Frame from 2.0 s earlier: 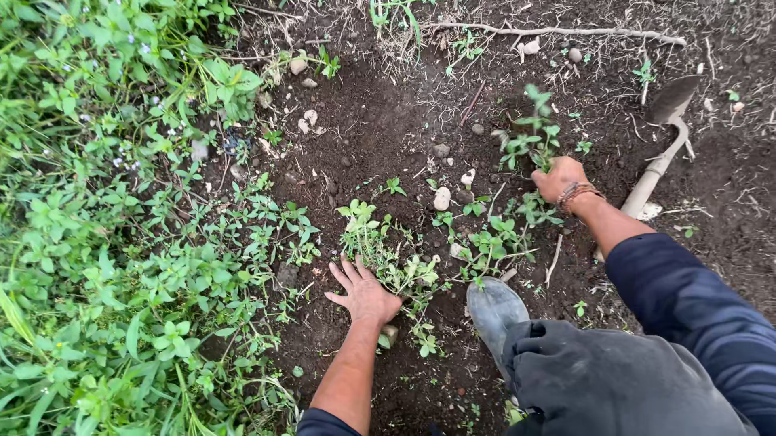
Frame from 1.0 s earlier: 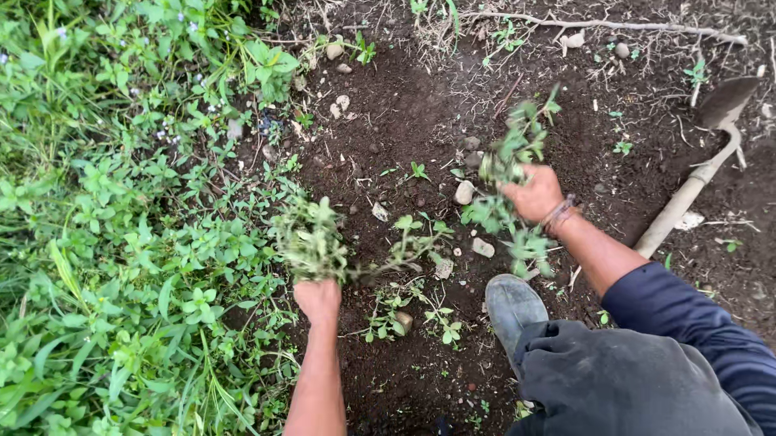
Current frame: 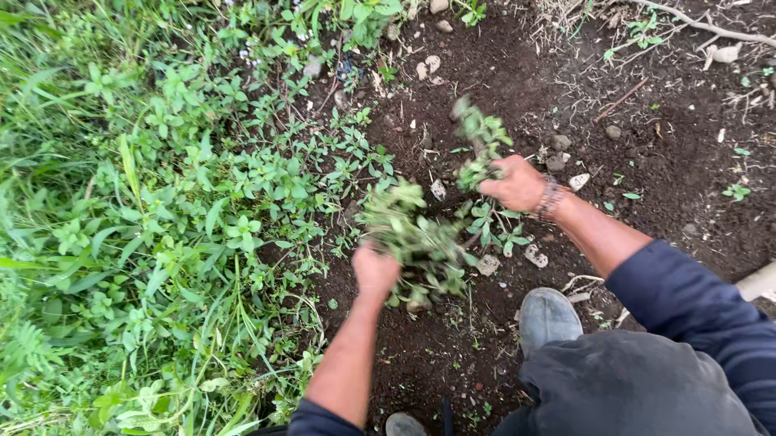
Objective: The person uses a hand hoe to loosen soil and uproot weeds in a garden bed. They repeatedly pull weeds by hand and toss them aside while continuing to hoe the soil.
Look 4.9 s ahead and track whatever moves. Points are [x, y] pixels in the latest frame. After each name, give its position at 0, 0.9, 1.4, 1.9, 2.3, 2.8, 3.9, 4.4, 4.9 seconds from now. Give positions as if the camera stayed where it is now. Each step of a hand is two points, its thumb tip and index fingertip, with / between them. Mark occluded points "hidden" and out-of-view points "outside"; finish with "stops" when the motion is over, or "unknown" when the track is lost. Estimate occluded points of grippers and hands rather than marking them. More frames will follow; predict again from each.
hand hoe with wooden handle: [759, 283] [759, 283] [759, 283] outside outside [608, 150] [472, 188] [108, 348] [207, 303]
bunch of pale leafy weeds: [410, 236] [394, 248] [325, 250] [557, 265] [412, 190] [444, 164] [327, 183] [360, 187] [355, 185]
bunch of dark green weeds: [483, 157] [427, 198] hidden hidden hidden hidden hidden hidden hidden
left hand: [392, 240]/[386, 236] [416, 265]/[397, 257] [344, 266]/[326, 262] [530, 270]/[541, 256] [401, 224]/[392, 207] [431, 200]/[422, 166] [332, 209]/[339, 169] [325, 218]/[317, 215] [326, 223]/[323, 218]
right hand: [479, 186]/[478, 171] [413, 239]/[416, 231] [602, 200]/[597, 192] outside outside [596, 233]/[599, 223] [570, 224]/[577, 208] [397, 197]/[400, 201] [430, 186]/[417, 202]

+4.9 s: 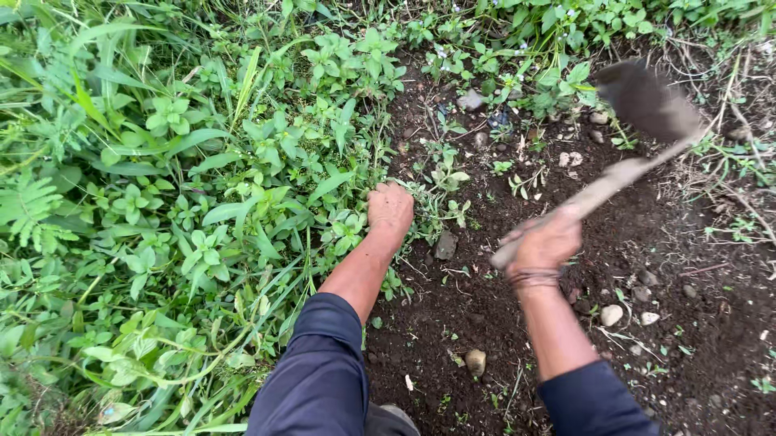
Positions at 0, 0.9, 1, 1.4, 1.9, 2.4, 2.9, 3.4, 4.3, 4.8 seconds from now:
hand hoe with wooden handle: [618, 177] [576, 215] [618, 217] [511, 228] [435, 238] [505, 146] [423, 166] [413, 195] [468, 265] [494, 249]
bunch of pale leafy weeds: [424, 188] [349, 212] [300, 208] [178, 322] [167, 319] stops
left hand: [400, 206]/[395, 200] [331, 228]/[328, 225] [275, 251]/[262, 235] [211, 381]/[151, 383] [374, 242]/[384, 201] [326, 178]/[321, 175] [323, 199]/[320, 208] [302, 292]/[303, 298] [362, 359]/[325, 302] [332, 345]/[318, 323]
right hand: [567, 214]/[543, 222] [544, 256]/[536, 265] [574, 246]/[562, 259] [481, 274]/[474, 282] [431, 269]/[424, 285] [477, 189]/[462, 205] [400, 220]/[396, 230] [409, 242]/[403, 252] [470, 313]/[467, 328] [484, 293]/[479, 309]

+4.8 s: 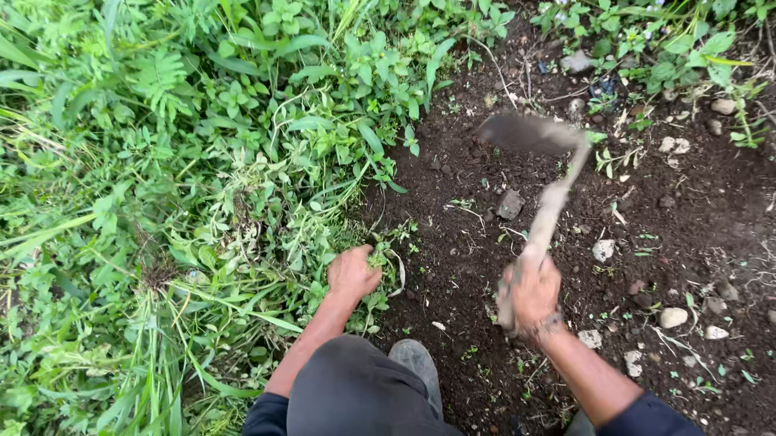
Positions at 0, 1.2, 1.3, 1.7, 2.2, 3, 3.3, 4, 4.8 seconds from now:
hand hoe with wooden handle: [553, 199] [524, 173] [529, 170] [542, 159] [530, 159] [455, 185] [458, 196] [368, 306] [476, 191]
bunch of pale leafy weeds: [257, 212] [257, 212] [257, 212] [257, 212] [257, 212] [257, 212] [257, 212] [232, 212] [223, 227]
left hand: [375, 268]/[366, 247] [394, 213]/[349, 164] [366, 220]/[335, 171] [328, 217]/[327, 214] [337, 221]/[324, 216] [319, 229]/[318, 228] [322, 229]/[318, 227] [292, 222]/[286, 223] [228, 336]/[198, 302]
right hand: [528, 251]/[519, 265] [507, 219]/[504, 237] [507, 222]/[500, 235] [492, 205]/[480, 221] [468, 203]/[458, 218] [448, 239]/[443, 244] [423, 250]/[421, 255] [390, 343]/[401, 353] [475, 246]/[481, 254]

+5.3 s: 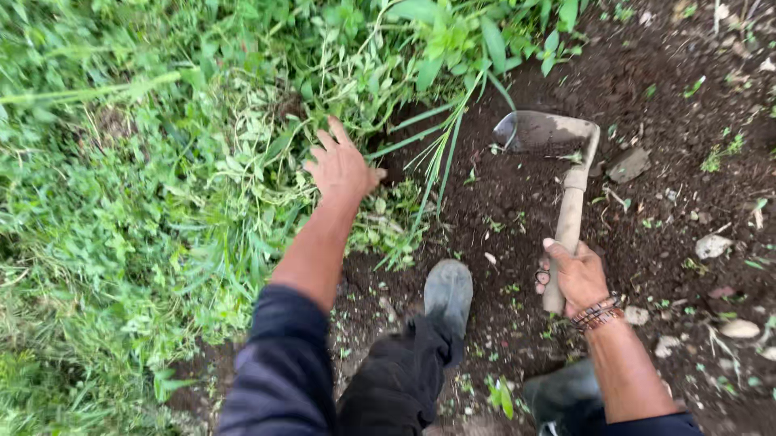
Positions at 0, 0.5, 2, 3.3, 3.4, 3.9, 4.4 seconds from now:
hand hoe with wooden handle: [575, 183] [552, 242] [409, 237] [555, 21] [540, 37] [495, 35] [415, 88]
left hand: [381, 176]/[327, 125] [169, 254]/[161, 248] [250, 396]/[226, 364] [381, 102]/[368, 94] [377, 101]/[371, 101] [375, 99]/[377, 105] [362, 109]/[362, 115]
right hand: [546, 243]/[550, 248] [481, 298]/[495, 297] [366, 287]/[382, 283] [497, 103]/[490, 107] [455, 101]/[458, 109] [437, 94]/[443, 104] [421, 112]/[413, 129]

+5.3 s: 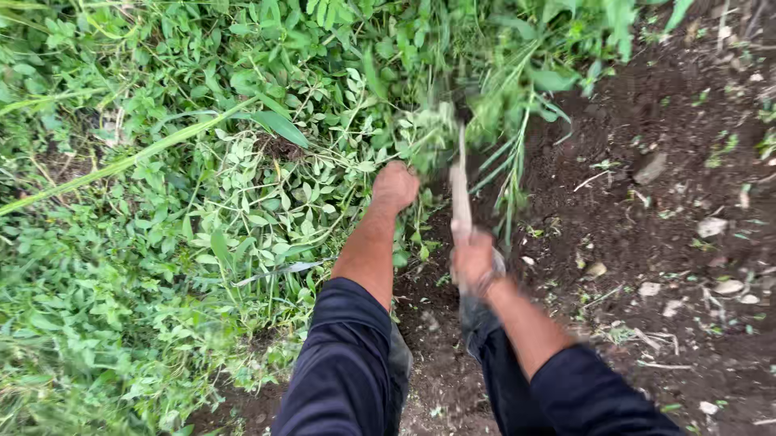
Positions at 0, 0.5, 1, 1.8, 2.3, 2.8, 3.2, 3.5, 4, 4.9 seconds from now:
hand hoe with wooden handle: [458, 182] [427, 253] [343, 176] [466, 145] [562, 129] [552, 137] [541, 145] [430, 189] [407, 187] [372, 248]
bunch of pale leafy weeds: [297, 176] [310, 181] [265, 203] [203, 251] [216, 237] stops
left hand: [422, 160]/[413, 171] [393, 172]/[382, 170] [283, 231]/[276, 234] [240, 345]/[229, 339] [366, 199]/[322, 159] [349, 192]/[344, 189] [350, 193]/[346, 190] [348, 200]/[346, 195] [348, 212]/[347, 209] [349, 242]/[344, 241]
right hand: [456, 227]/[454, 234] [440, 296]/[442, 305] [356, 241]/[373, 238] [437, 215]/[445, 217] [470, 181]/[482, 176] [446, 186]/[454, 187] [456, 193]/[462, 193] [415, 244]/[411, 247] [405, 246]/[401, 252] [389, 272]/[389, 273]

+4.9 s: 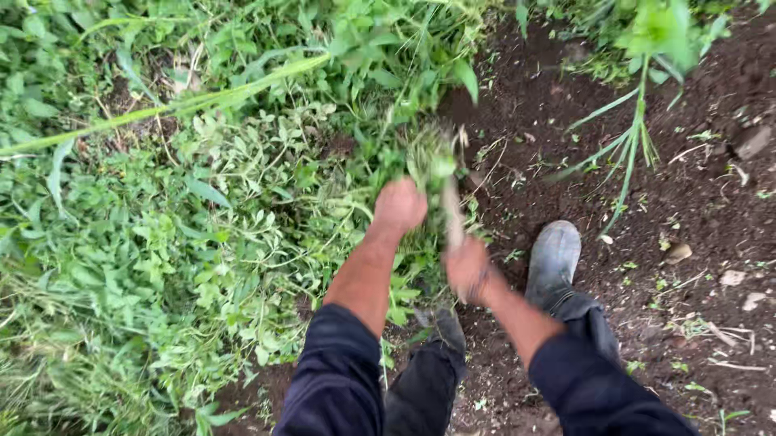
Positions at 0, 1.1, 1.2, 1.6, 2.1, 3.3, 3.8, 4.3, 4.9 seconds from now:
hand hoe with wooden handle: [452, 206] [664, 167] [681, 165] [563, 160] [551, 173] [548, 168] [483, 190] [385, 250] [411, 244]
bunch of pale leafy weeds: [267, 194] [267, 194] [267, 194] [267, 194] [307, 186] [238, 188] [289, 202] [259, 169] [226, 235]
left hand: [418, 205]/[409, 205] [520, 272]/[516, 244] [516, 270]/[511, 241] [442, 274]/[442, 244] [397, 239]/[396, 227] [270, 278]/[244, 261] [344, 293]/[296, 269] [255, 267]/[249, 260] [257, 294]/[240, 297]
right hand: [470, 232]/[470, 234] [589, 218]/[600, 220] [597, 211]/[606, 214] [544, 219]/[553, 214] [530, 228]/[538, 220] [523, 229]/[535, 223] [508, 255]/[513, 237] [436, 294]/[436, 285] [443, 292]/[446, 279]

